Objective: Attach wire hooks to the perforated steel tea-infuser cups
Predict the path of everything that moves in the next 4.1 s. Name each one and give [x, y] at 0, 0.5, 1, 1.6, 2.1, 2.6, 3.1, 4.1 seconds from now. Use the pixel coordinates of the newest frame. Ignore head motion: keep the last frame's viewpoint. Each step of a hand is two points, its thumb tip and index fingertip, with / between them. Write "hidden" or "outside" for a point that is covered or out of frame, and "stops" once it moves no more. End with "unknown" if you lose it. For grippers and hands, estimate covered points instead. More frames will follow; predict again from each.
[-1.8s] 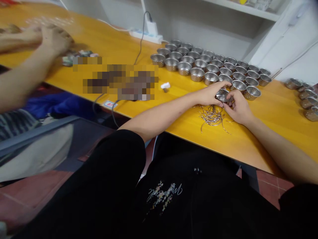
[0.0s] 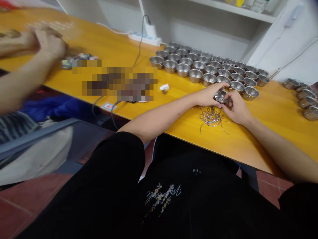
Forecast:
right hand: [219, 106]/[221, 100] [220, 105]/[222, 103] [219, 106]/[222, 102] [219, 106]/[224, 103] [219, 106]/[222, 99] [219, 106]/[219, 94] [220, 106]/[217, 94] [219, 105]/[221, 99]

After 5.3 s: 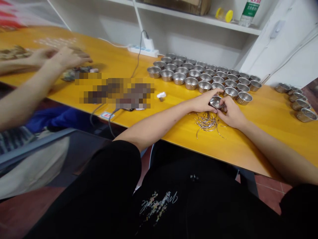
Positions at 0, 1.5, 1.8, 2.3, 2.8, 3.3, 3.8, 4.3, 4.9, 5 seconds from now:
right hand: [215, 110]/[217, 106] [215, 110]/[215, 100] [215, 111]/[213, 100] [216, 111]/[215, 108] [216, 110]/[218, 104] [217, 110]/[220, 106] [216, 110]/[218, 107] stops

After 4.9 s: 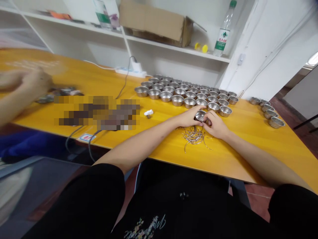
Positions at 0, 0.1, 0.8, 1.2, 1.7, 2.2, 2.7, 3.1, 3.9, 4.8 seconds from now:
right hand: [203, 124]/[204, 122] [203, 124]/[203, 121] [202, 124]/[197, 114] [202, 124]/[197, 114] [202, 124]/[198, 120] [202, 124]/[204, 122] [203, 124]/[201, 120] [203, 124]/[204, 120] [201, 124]/[200, 114] [202, 124]/[196, 118]

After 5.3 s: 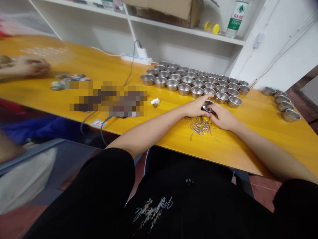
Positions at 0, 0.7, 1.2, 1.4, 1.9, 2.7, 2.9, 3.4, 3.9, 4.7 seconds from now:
perforated steel infuser cup: [208, 107] [208, 107] [208, 107] [209, 106] [209, 106] [243, 73] [269, 77] [269, 98] [272, 95] [272, 95]
left hand: [207, 116]/[215, 97] [208, 116]/[216, 97] [207, 116]/[217, 97] [207, 116]/[217, 97] [207, 116]/[217, 98] [210, 113]/[213, 88] [210, 114]/[214, 91] [209, 114]/[214, 93] [209, 114]/[214, 94] [210, 115]/[213, 110]
right hand: [209, 114]/[204, 109] [209, 114]/[212, 112] [208, 114]/[211, 111] [208, 114]/[212, 112] [208, 114]/[212, 112] [240, 83]/[240, 80] [266, 81]/[264, 83] [265, 99]/[265, 100] [259, 101]/[262, 100] [259, 102]/[257, 101]

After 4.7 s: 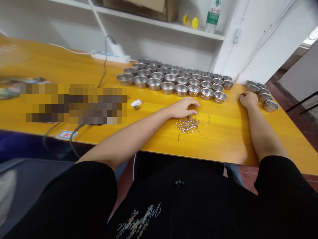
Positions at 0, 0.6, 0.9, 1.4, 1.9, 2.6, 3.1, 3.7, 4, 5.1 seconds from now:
perforated steel infuser cup: [228, 84] [227, 84] [232, 86] [238, 88] [244, 86] [236, 62] [197, 97] [195, 101] [193, 100] [198, 106]
thin curved wire hook: [209, 119] [209, 119] [209, 119] [209, 119] [209, 119] [209, 119] [209, 119] [209, 119] [207, 115] [199, 92]
left hand: [196, 113]/[199, 108] [196, 113]/[199, 108] [196, 113]/[199, 108] [196, 113]/[200, 109] [196, 113]/[200, 108] [198, 105]/[200, 100] [200, 104]/[200, 91] [196, 109]/[195, 95] [195, 108]/[196, 93] [204, 100]/[201, 101]
right hand: [242, 96]/[241, 95] [229, 96]/[229, 84] [229, 95]/[228, 90] [233, 91]/[233, 93] [239, 88]/[239, 89] [227, 70]/[232, 70] [208, 100]/[203, 98] [207, 119]/[205, 113] [209, 116]/[204, 113] [193, 93]/[190, 81]

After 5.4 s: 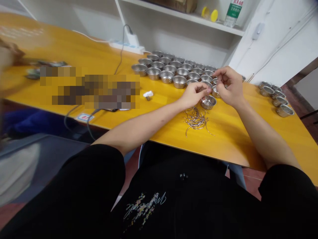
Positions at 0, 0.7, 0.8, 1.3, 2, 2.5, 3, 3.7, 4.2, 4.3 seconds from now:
thin curved wire hook: [213, 87] [209, 94] [209, 95] [209, 94] [211, 92] [211, 92] [210, 94] [210, 95] [209, 97] [209, 97]
left hand: [213, 89]/[210, 93] [204, 93]/[208, 93] [204, 94]/[208, 94] [203, 93]/[210, 92] [203, 93]/[211, 90] [204, 95]/[212, 91] [206, 96]/[213, 94] [208, 96]/[213, 93] [206, 100]/[214, 95] [206, 101]/[213, 94]
right hand: [207, 88]/[207, 76] [210, 98]/[210, 97] [210, 99]/[210, 98] [208, 98]/[209, 94] [212, 94]/[213, 90] [211, 95]/[213, 92] [210, 97]/[212, 92] [209, 99]/[212, 94] [208, 103]/[211, 97] [208, 103]/[211, 97]

